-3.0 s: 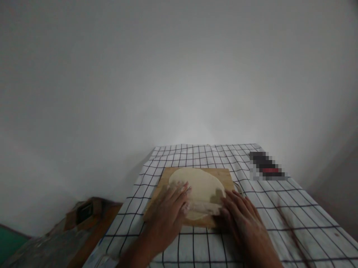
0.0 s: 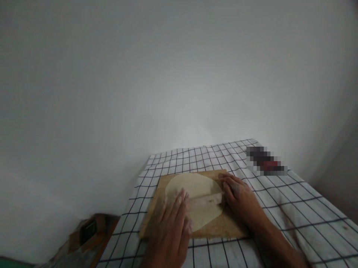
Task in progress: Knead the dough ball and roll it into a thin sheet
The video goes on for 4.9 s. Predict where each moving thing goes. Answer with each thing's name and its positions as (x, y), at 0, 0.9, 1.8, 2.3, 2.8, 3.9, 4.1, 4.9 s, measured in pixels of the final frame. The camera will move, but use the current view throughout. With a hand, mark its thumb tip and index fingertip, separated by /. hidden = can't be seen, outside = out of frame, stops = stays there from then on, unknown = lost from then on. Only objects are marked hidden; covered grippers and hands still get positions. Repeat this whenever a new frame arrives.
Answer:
wooden rolling pin: (201, 201) (208, 184) (205, 181) (205, 182) (195, 204) (188, 215) (192, 203) (197, 186)
left hand: (187, 224)/(189, 198) (196, 170)/(200, 165) (193, 170)/(198, 164) (195, 170)/(198, 165) (180, 217)/(182, 196) (169, 218)/(177, 204) (175, 210)/(179, 191) (187, 162)/(188, 162)
right hand: (226, 185)/(219, 183) (227, 182)/(221, 182) (225, 183)/(219, 183) (223, 184)/(219, 184) (217, 192)/(212, 184) (211, 210)/(204, 202) (212, 203)/(205, 198) (216, 193)/(211, 183)

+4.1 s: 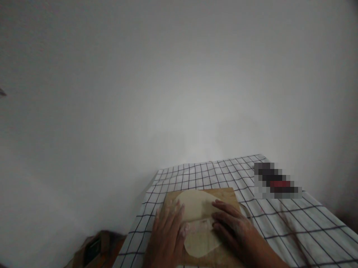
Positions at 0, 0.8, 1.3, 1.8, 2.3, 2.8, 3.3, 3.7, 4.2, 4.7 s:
wooden rolling pin: (199, 225) (204, 206) (199, 235) (204, 243) (200, 200) (207, 220) (201, 200) (203, 208) (204, 213) (202, 204)
left hand: (182, 231)/(186, 210) (194, 179)/(195, 178) (180, 238)/(188, 221) (188, 241)/(195, 221) (193, 195)/(193, 187) (205, 235)/(203, 209) (193, 200)/(193, 193) (196, 214)/(195, 199) (199, 232)/(200, 209) (195, 211)/(194, 199)
right hand: (219, 226)/(212, 219) (223, 214)/(218, 203) (223, 238)/(223, 238) (232, 257)/(225, 242) (205, 176)/(207, 178) (229, 225)/(218, 204) (202, 178)/(202, 179) (217, 191)/(212, 186) (222, 201)/(217, 188) (210, 185)/(209, 184)

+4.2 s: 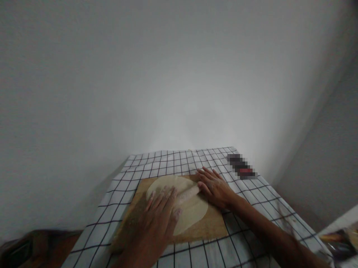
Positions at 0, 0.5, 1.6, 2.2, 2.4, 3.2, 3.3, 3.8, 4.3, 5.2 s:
wooden rolling pin: (182, 197) (180, 190) (178, 180) (190, 185) (190, 184) (203, 164) (210, 155) (203, 156) (195, 160) (193, 164)
left hand: (177, 215)/(179, 194) (173, 196)/(172, 185) (172, 164)/(171, 165) (166, 165)/(170, 163) (168, 157)/(172, 159) (183, 152)/(179, 154) (176, 154)/(175, 160) (168, 174)/(167, 177) (170, 176)/(162, 181) (176, 169)/(173, 173)
right hand: (201, 185)/(196, 174) (191, 171)/(188, 171) (189, 159)/(192, 161) (202, 190)/(204, 181) (205, 188)/(211, 184) (211, 168)/(219, 174) (215, 164)/(220, 172) (212, 167)/(217, 173) (207, 167)/(211, 167) (188, 179)/(187, 182)

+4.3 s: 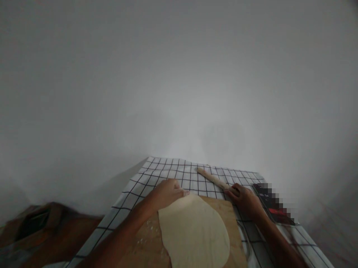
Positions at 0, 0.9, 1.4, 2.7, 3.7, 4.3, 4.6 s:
wooden rolling pin: (217, 182) (224, 193) stops
pale dough sheet: (194, 230) (197, 237) (209, 240) (209, 224) (190, 235) (186, 242) (186, 240)
left hand: (187, 193)/(178, 196) (201, 192)/(195, 194) (212, 177)/(202, 180) (187, 165)/(182, 166) (173, 207)/(178, 199) (189, 209)/(200, 211) (196, 217)/(198, 216)
right hand: (227, 192)/(232, 193) (207, 204)/(206, 207) (218, 198)/(216, 203) (235, 198)/(234, 210) (212, 212)/(212, 214) (214, 238)/(213, 233) (206, 237)/(205, 223)

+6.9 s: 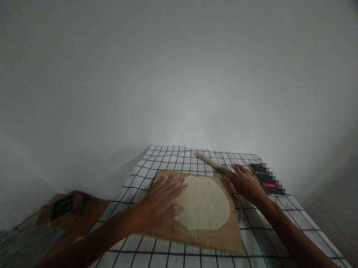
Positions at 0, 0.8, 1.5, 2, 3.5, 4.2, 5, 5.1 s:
wooden rolling pin: (217, 166) (224, 169) (214, 196) (227, 213) (212, 211) (207, 195) (210, 195) (206, 190)
left hand: (180, 211)/(189, 190) (195, 178)/(201, 170) (204, 185)/(207, 174) (222, 218)/(219, 194) (201, 228)/(207, 202) (202, 201)/(201, 184) (203, 198)/(204, 183) (199, 189)/(199, 177)
right hand: (230, 176)/(227, 169) (233, 185)/(237, 186) (229, 178)/(231, 183) (247, 214)/(240, 201) (234, 194)/(231, 193) (224, 178)/(217, 175) (222, 174)/(216, 172) (217, 168)/(212, 169)

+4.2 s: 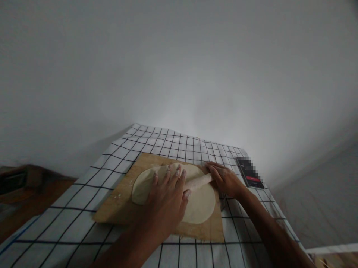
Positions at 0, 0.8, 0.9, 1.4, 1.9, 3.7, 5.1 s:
wooden rolling pin: (192, 185) (195, 185) (192, 179) (208, 211) (195, 181) (193, 164) (172, 172)
left hand: (188, 191)/(188, 173) (189, 189)/(191, 173) (186, 178)/(186, 165) (196, 247)/(206, 217) (191, 185)/(192, 171) (184, 151)/(185, 149) (155, 165)/(161, 156)
right hand: (212, 170)/(205, 165) (212, 165)/(205, 162) (206, 159)/(201, 158) (233, 217)/(226, 202) (216, 164)/(209, 164) (212, 158)/(206, 163) (193, 171)/(188, 166)

